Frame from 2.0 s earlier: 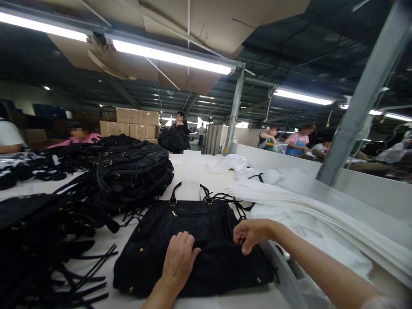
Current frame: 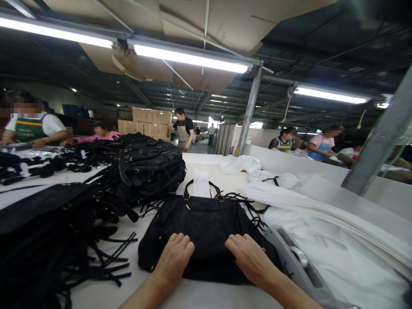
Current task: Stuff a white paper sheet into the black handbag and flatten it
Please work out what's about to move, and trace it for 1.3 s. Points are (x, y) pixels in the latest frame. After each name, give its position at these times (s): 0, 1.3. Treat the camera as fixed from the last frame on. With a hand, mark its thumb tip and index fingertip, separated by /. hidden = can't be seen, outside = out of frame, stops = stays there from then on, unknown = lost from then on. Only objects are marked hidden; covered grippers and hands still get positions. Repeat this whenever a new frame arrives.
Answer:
black handbag: (207, 236) (198, 235)
left hand: (183, 250)/(189, 253) (218, 280)/(230, 253)
right hand: (232, 255)/(228, 252) (259, 274)/(232, 250)

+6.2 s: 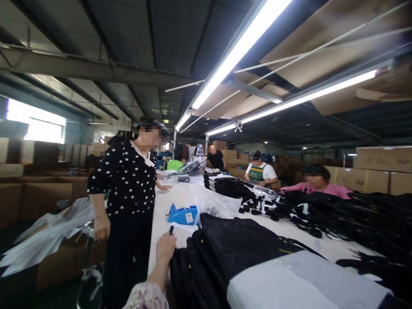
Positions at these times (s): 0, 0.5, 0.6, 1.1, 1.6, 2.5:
small black lighter: (171, 231) outside outside hidden hidden hidden

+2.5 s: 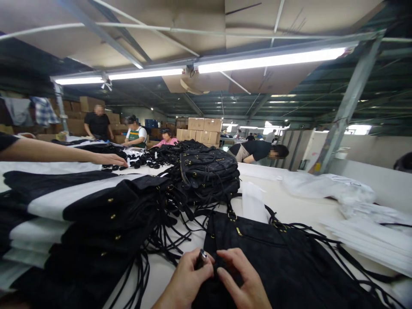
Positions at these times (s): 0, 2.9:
left hand: (215, 268)/(213, 269) (209, 262)/(204, 264)

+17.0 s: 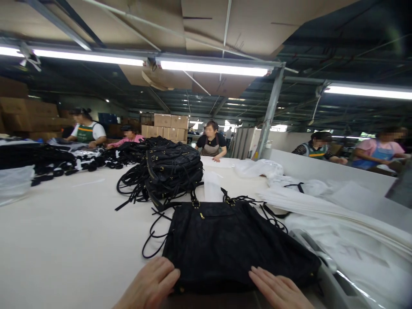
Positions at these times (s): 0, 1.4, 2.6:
black handbag: (232, 245) (218, 241) (217, 238)
left hand: (169, 276)/(181, 273) (164, 272)/(190, 253) (215, 283)/(222, 260)

